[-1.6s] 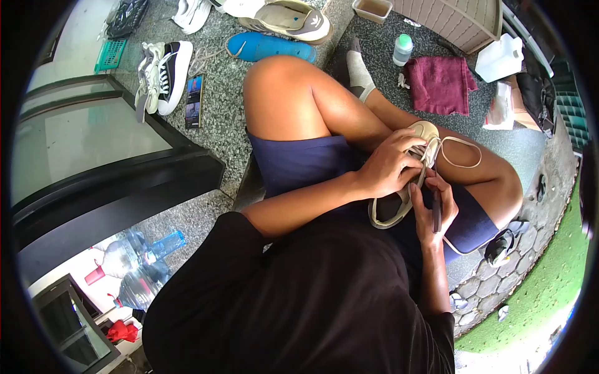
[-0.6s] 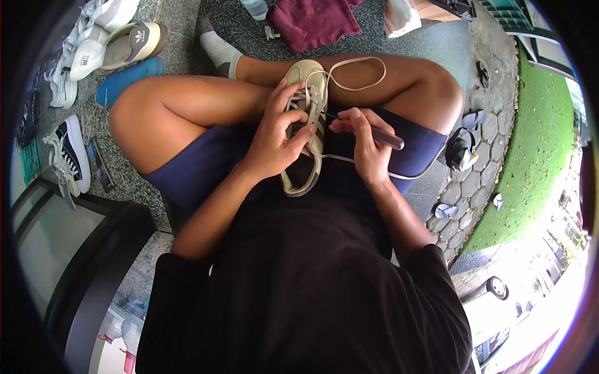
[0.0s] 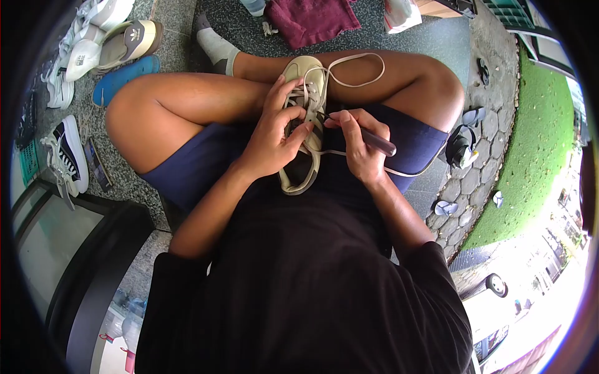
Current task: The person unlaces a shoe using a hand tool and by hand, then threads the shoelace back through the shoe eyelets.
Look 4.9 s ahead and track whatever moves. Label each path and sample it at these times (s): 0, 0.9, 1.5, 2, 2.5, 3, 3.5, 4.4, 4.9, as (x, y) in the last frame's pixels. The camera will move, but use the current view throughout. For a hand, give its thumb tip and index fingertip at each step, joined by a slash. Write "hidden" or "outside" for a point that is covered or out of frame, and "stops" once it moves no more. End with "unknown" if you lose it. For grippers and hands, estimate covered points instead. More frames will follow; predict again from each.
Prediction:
cream sneaker with dark stripes: (306, 124) (307, 124) (313, 115) (319, 124) (308, 121) stops
dark-handled awl tool: (370, 138) (362, 147) (368, 138) (366, 142) (358, 143) (375, 143) (371, 144) (375, 136) (345, 114)
left hand: (311, 126)/(302, 124) (312, 132)/(309, 126) (313, 119)/(315, 111) (318, 114)/(315, 111) (315, 119)/(307, 116) (310, 124)/(304, 123) (309, 125)/(302, 125) (308, 127)/(304, 125) (309, 134)/(305, 132)
right hand: (343, 113)/(331, 117) (331, 126)/(341, 115) (335, 125)/(341, 118) (335, 126)/(340, 119) (328, 127)/(333, 119) (344, 117)/(334, 117) (340, 120)/(333, 121) (344, 112)/(333, 118) (324, 103)/(321, 117)

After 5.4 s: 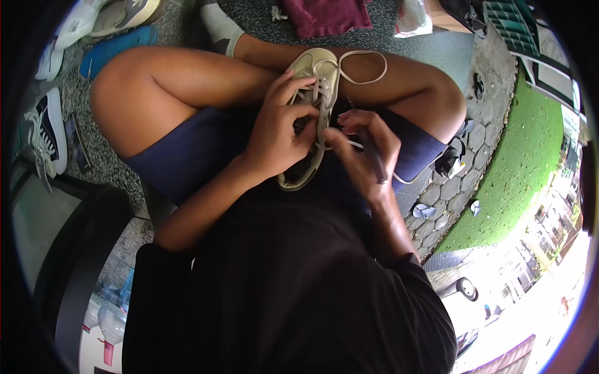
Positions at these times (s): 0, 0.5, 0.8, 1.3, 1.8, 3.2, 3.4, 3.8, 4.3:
cream sneaker with dark stripes: (314, 114) (323, 114) (314, 120) (307, 122) (312, 124) (288, 120) (292, 121) (288, 129) (297, 122)
off-white shoelace: (332, 82) (335, 84) (328, 91) (288, 165) (317, 108) (300, 127) (305, 125) stops
dark-handled awl tool: (371, 151) (365, 146) (364, 142) (363, 135) (358, 143) (340, 19) stops
left hand: (312, 122)/(315, 116) (320, 118)/(321, 111) (301, 150)/(298, 150) (134, 345)/(140, 342) (301, 136)/(295, 127) (303, 166)/(315, 130) (317, 173)/(322, 137) (331, 201)/(329, 152) (332, 211)/(321, 202)
right hand: (333, 128)/(349, 121) (334, 131)/(343, 119) (335, 132)/(344, 116) (334, 130)/(350, 110) (328, 131)/(344, 117) (306, 96)/(310, 91) (311, 95)/(319, 91) (329, 110)/(334, 105) (344, 87)/(342, 92)

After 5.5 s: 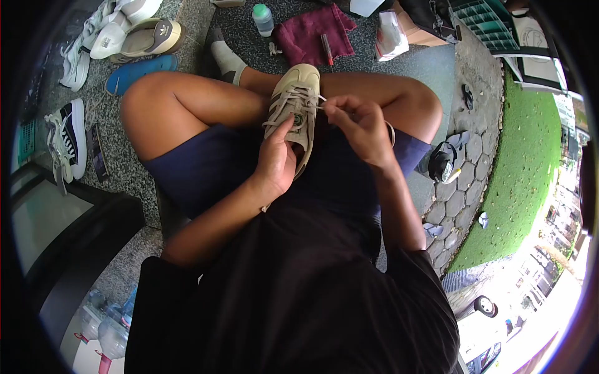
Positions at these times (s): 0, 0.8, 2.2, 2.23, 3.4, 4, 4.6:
cream sneaker with dark stripes: (295, 117) (288, 114) (297, 85) (302, 90) (293, 126) (294, 128) (282, 133)
off-white shoelace: (304, 101) (301, 105) (308, 102) (297, 104) (292, 114) (290, 115) (289, 133)
left hand: (288, 112)/(297, 106) (285, 118)/(293, 108) (298, 127)/(306, 132) (303, 130)/(309, 137) (283, 111)/(284, 104) (282, 113)/(276, 119) (279, 143)/(259, 159)
right hand: (331, 106)/(327, 106) (306, 112)/(309, 116) (244, 123)/(243, 118) (228, 128)/(225, 123) (300, 133)/(307, 105) (312, 140)/(314, 109) (294, 137)/(287, 127)

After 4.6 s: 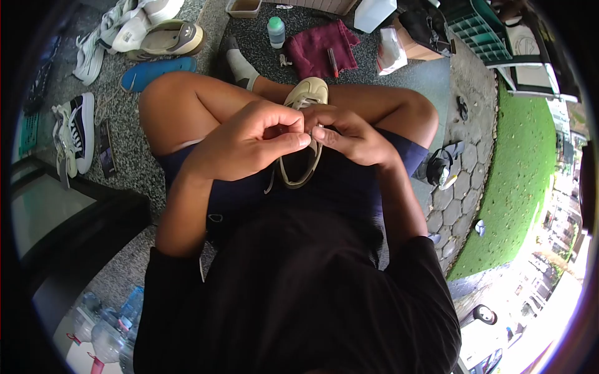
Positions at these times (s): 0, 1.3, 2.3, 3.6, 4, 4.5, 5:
cream sneaker with dark stripes: (302, 131) (302, 128) (289, 124) (304, 132) (298, 136) (301, 128) (299, 124)
off-white shoelace: (311, 129) (309, 116) (295, 111) (343, 132) (319, 129) (306, 128) (302, 126)
left hand: (305, 136)/(285, 150) (286, 146)/(302, 132) (281, 130)/(283, 114) (282, 129)/(283, 106) (283, 135)/(291, 112) (292, 112)/(294, 108) (310, 92)/(303, 77)
right hand: (314, 134)/(306, 126) (313, 119)/(305, 99) (303, 110)/(304, 99) (451, 190)/(452, 192) (385, 139)/(394, 132) (308, 150)/(311, 148) (311, 146)/(314, 145)

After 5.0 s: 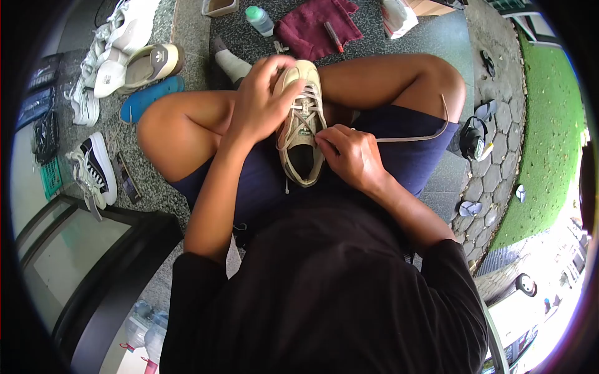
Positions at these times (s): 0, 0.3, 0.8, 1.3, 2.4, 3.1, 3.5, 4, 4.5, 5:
cream sneaker with dark stripes: (300, 122) (303, 124) (307, 131) (295, 119) (314, 126) (315, 131) (312, 131) (312, 130) (308, 130) (301, 131)
off-white shoelace: (307, 122) (311, 130) (325, 128) (307, 133) (333, 93) (332, 100) (319, 107) (317, 118) (276, 133) (313, 121)
left hand: (305, 83)/(294, 67) (327, 72)/(314, 69) (317, 69)/(310, 59) (348, 171)/(351, 154) (323, 133)/(321, 120) (317, 129)/(319, 125) (304, 131)/(304, 124) (284, 130)/(282, 131) (118, 188)/(116, 186) (304, 162)/(295, 141)
right hand: (321, 142)/(324, 140) (324, 173)/(329, 172) (416, 139)/(411, 121) (361, 196)/(358, 208) (340, 115)/(337, 109) (325, 124)/(328, 125) (322, 133)/(333, 131) (330, 131)/(342, 129) (327, 132)/(329, 122) (391, 149)/(371, 161)

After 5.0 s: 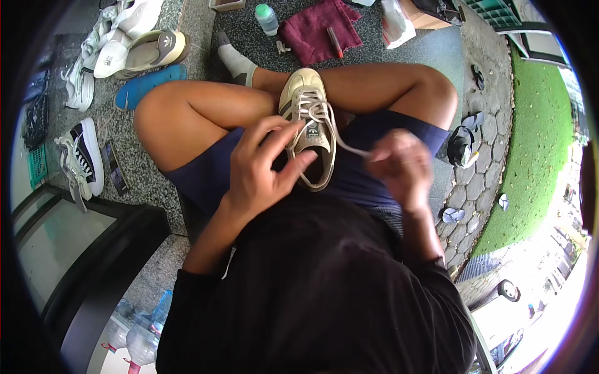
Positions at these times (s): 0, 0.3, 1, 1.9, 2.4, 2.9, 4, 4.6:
off-white shoelace: (323, 117) (325, 120) (317, 127) (307, 117) (317, 119) stops
dark-handled awl tool: (334, 42) (334, 42) (334, 42) (334, 42) (334, 42) (341, 41) (347, 106) (347, 108)
left hand: (309, 157)/(302, 136) (296, 150)/(287, 154) (291, 140)/(283, 127) (303, 149)/(301, 130) (301, 145)/(301, 127) (291, 143)/(296, 124) (298, 148)/(306, 129) (297, 148)/(305, 129)
right hand: (392, 148)/(373, 158) (433, 145)/(437, 143) (521, 183)/(509, 177) (321, 122)/(315, 109) (325, 101)/(321, 89) (332, 45)/(342, 37) (337, 109)/(336, 103) (334, 111)/(335, 102)

